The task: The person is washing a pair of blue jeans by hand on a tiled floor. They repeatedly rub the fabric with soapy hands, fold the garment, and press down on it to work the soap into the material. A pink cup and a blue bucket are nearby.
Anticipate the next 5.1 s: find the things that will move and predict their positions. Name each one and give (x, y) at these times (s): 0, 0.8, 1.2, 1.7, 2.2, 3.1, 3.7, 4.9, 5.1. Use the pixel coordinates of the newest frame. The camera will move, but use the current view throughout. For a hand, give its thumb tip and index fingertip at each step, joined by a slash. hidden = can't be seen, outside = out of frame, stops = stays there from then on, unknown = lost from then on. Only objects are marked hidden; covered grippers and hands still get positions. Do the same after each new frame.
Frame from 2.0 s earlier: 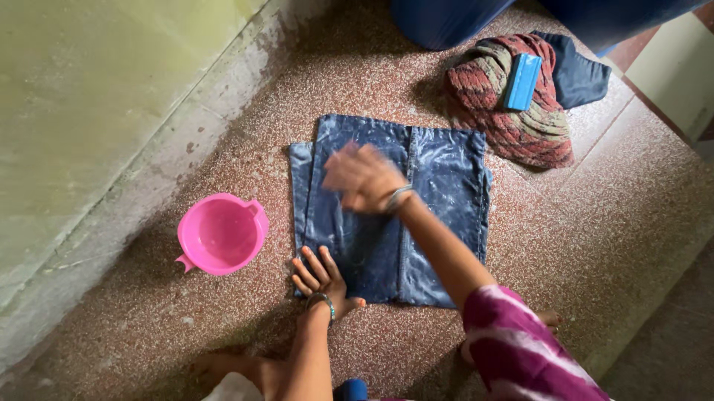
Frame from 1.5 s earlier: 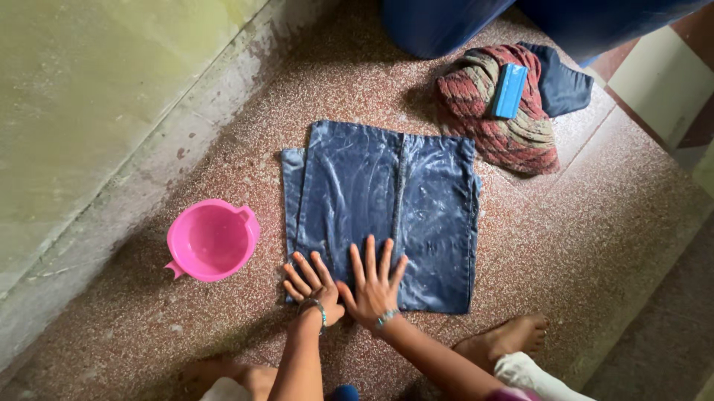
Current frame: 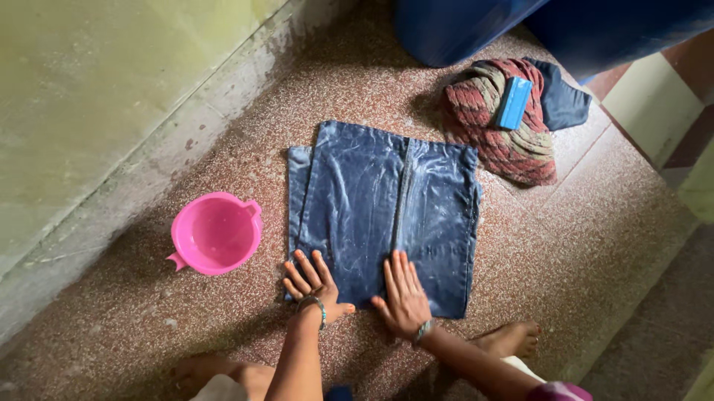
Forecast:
left hand: (353, 308)/(312, 252) (353, 310)/(312, 255) (353, 309)/(311, 256) (353, 310)/(309, 258) (352, 301)/(306, 260) (391, 207)/(394, 173) (358, 280)/(335, 255) (385, 263)/(390, 231) (399, 188)/(399, 157)
right hand: (371, 286)/(390, 248) (393, 268)/(393, 238) (401, 194)/(424, 173) (398, 203)/(396, 178) (386, 269)/(420, 247) (409, 212)/(436, 194) stops

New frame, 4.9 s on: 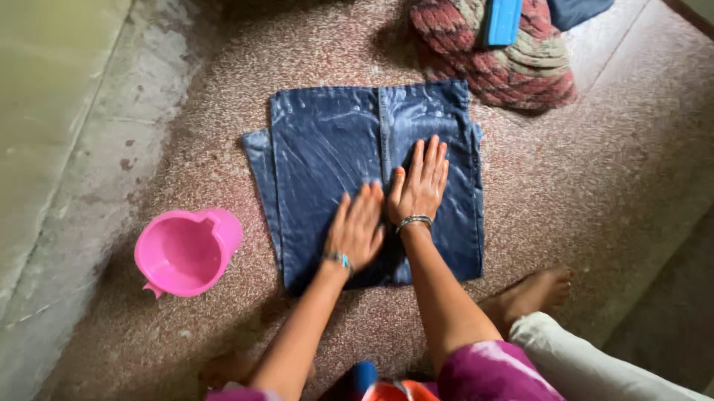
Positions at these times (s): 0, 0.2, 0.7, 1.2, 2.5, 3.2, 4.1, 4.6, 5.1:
left hand: (381, 228)/(380, 194) (383, 142)/(378, 105) (333, 190)/(300, 167) (341, 209)/(308, 183) (339, 206)/(306, 181) (358, 117)/(338, 78) (379, 158)/(378, 126) (363, 314)/(373, 283) (368, 158)/(366, 121)
right hand: (400, 172)/(423, 145) (401, 171)/(425, 144) (400, 171)/(424, 145) (420, 177)/(425, 139) (368, 252)/(403, 196) (365, 241)/(397, 198) stops

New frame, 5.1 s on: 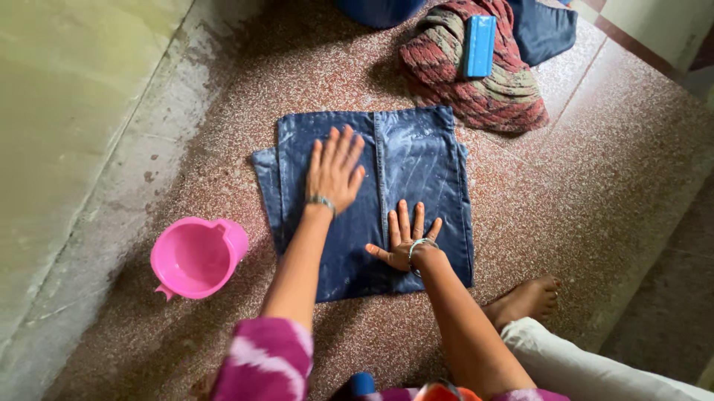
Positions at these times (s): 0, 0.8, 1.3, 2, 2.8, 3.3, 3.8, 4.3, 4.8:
left hand: (363, 173)/(360, 140) (364, 263)/(324, 243) (383, 272)/(324, 237) (380, 277)/(327, 238) (381, 276)/(327, 239) (384, 275)/(332, 238) (384, 277)/(329, 239) (379, 277)/(328, 238) (376, 274)/(327, 237)
right hand: (364, 247)/(393, 211) (367, 250)/(394, 211) (377, 242)/(394, 207) (356, 169)/(372, 138) (368, 221)/(346, 207) (308, 217)/(293, 191) (297, 200)/(286, 169) (327, 204)/(331, 167) (420, 138)/(425, 111)

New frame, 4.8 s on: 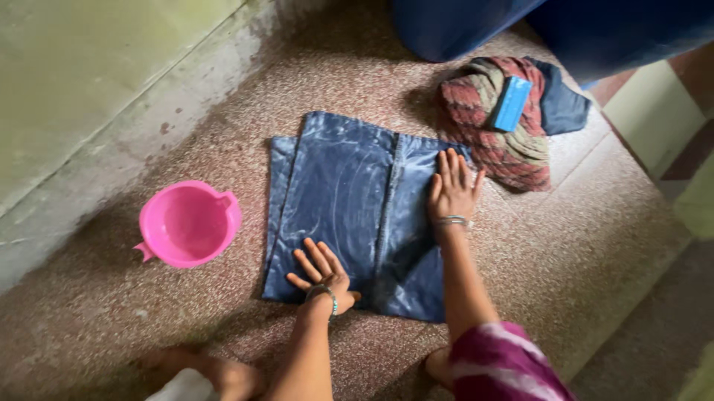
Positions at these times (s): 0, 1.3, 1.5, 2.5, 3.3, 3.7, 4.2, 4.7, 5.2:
right hand: (434, 174)/(445, 151) (335, 198)/(347, 167) (291, 256)/(264, 236) (368, 233)/(371, 198) (374, 208)/(400, 184) (418, 176)/(440, 156) (344, 190)/(332, 161) (302, 196)/(279, 181) (349, 287)/(342, 253)

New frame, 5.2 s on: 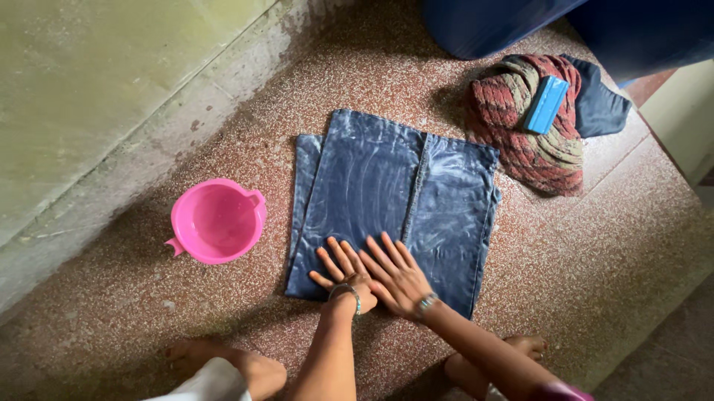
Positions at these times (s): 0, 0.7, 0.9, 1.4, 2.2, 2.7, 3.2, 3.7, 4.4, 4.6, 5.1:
folded blue jeans: (394, 215) (393, 211) (392, 210) (389, 202) (387, 210) (385, 210) (379, 216) (388, 216) (396, 216) stops
left hand: (377, 292)/(343, 242) (368, 291)/(338, 239) (374, 288)/(338, 238) (377, 286)/(338, 236) (374, 286)/(336, 235) (372, 286)/(333, 233) (376, 258)/(370, 227) (405, 158)/(399, 121) (359, 245)/(351, 210) (389, 145)/(371, 109) (379, 291)/(387, 258)
right hand: (368, 284)/(362, 250) (390, 295)/(391, 285) (393, 256)/(392, 251) (389, 278)/(386, 243) (451, 221)/(487, 213) (405, 246)/(439, 226) (406, 222)/(430, 200) (408, 224)/(434, 202) (413, 224)/(440, 202) (414, 226)/(441, 203) (417, 229)/(441, 205)

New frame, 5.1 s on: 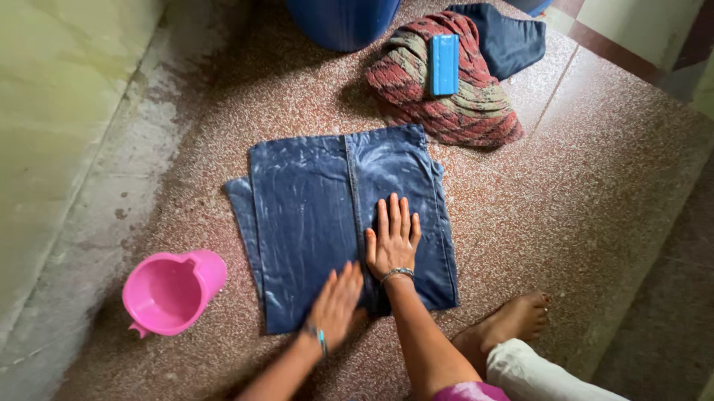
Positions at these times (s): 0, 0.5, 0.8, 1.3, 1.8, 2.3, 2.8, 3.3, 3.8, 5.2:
left hand: (359, 299)/(355, 266) (348, 190)/(340, 155) (292, 199)/(258, 183) (339, 294)/(315, 263) (293, 228)/(257, 212) (286, 217)/(249, 197) (337, 318)/(316, 286) (309, 174)/(286, 145) (362, 329)/(364, 297) (324, 299)/(327, 293)

